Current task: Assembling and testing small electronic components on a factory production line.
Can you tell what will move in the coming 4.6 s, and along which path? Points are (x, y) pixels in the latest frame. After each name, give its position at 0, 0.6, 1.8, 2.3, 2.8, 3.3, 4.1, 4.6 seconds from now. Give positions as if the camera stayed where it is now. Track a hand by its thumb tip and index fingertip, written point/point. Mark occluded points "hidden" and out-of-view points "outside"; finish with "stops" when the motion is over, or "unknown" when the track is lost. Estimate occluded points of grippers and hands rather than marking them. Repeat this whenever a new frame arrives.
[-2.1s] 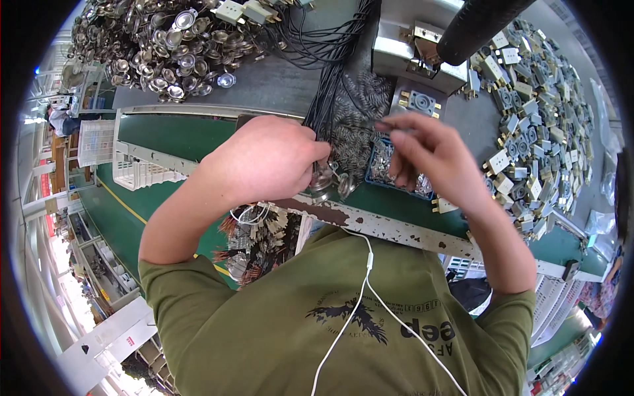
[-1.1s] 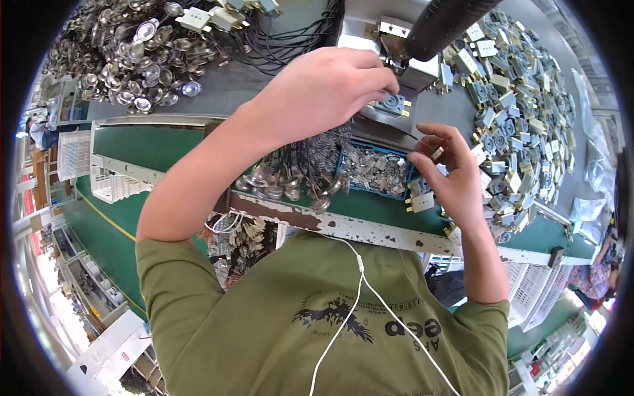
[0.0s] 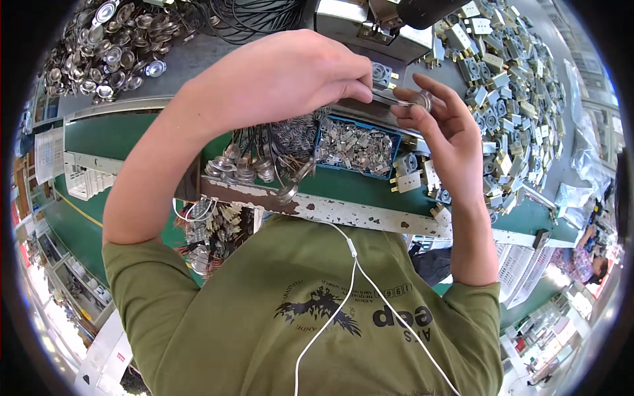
metal disc with black wire: (423, 101) (408, 99) (380, 114) (382, 74) stops
black electric screwdriver: (426, 10) (426, 10) (426, 10) (426, 10) (517, 17) outside (523, 2) (518, 27)
left hand: (357, 95)/(351, 87) (347, 90)/(345, 81) (359, 120)/(349, 96) (355, 79)/(371, 63) (356, 79)/(374, 67) stops
right hand: (412, 108)/(409, 79) (417, 100)/(401, 76) (386, 128)/(376, 101) unknown

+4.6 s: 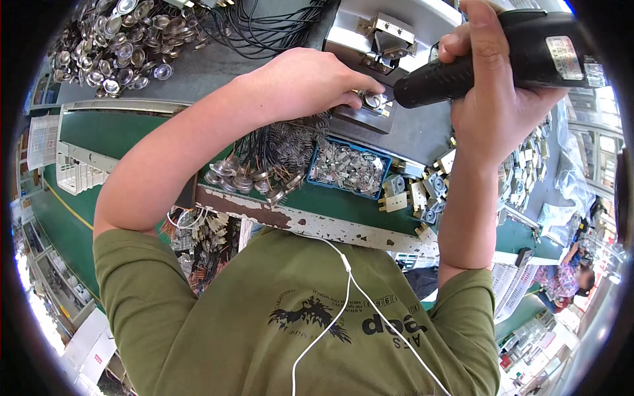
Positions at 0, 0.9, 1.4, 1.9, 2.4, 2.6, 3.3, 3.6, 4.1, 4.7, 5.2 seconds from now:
black electric screwdriver: (505, 59) (468, 62) (503, 100) (526, 52) (519, 33) (506, 15) (522, 66) (513, 74) (488, 53) (432, 33) (447, 34)
small metal clip: hidden hidden hidden hidden (377, 162) (374, 150) (358, 99) hidden hidden hidden hidden
left hand: (353, 105)/(373, 92) (351, 103)/(372, 89) (352, 168)/(348, 168) (353, 181)/(357, 176) (351, 180)/(358, 175) (353, 181)/(362, 176) (347, 97)/(355, 94) (354, 108)/(349, 100) (347, 107)/(349, 99) (348, 102)/(348, 83) (352, 102)/(349, 85)
right hand: (461, 6)/(478, 11) (435, 10)/(449, 1) (501, 23)/(515, 20) (535, 1)/(542, 4) outside outside outside (494, 0)/outside outside outside (351, 4)/outside

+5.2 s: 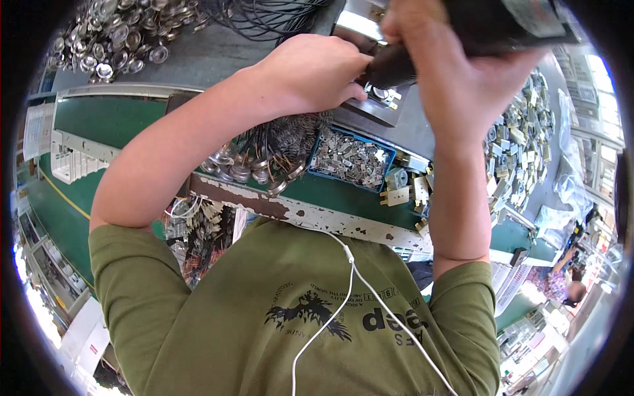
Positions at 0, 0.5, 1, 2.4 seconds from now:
metal disc with black wire: (381, 93) (373, 104) hidden hidden
grey thermostat housing with brass terminals: (384, 97) (376, 109) hidden hidden
black electric screwdriver: (466, 30) (548, 65) (511, 14) (511, 14)
grey thermostat housing with brass terminals: hidden hidden (462, 63) (380, 89)
left hand: (358, 92)/(355, 75) (355, 111)/(375, 98) outside (294, 40)/(296, 26)

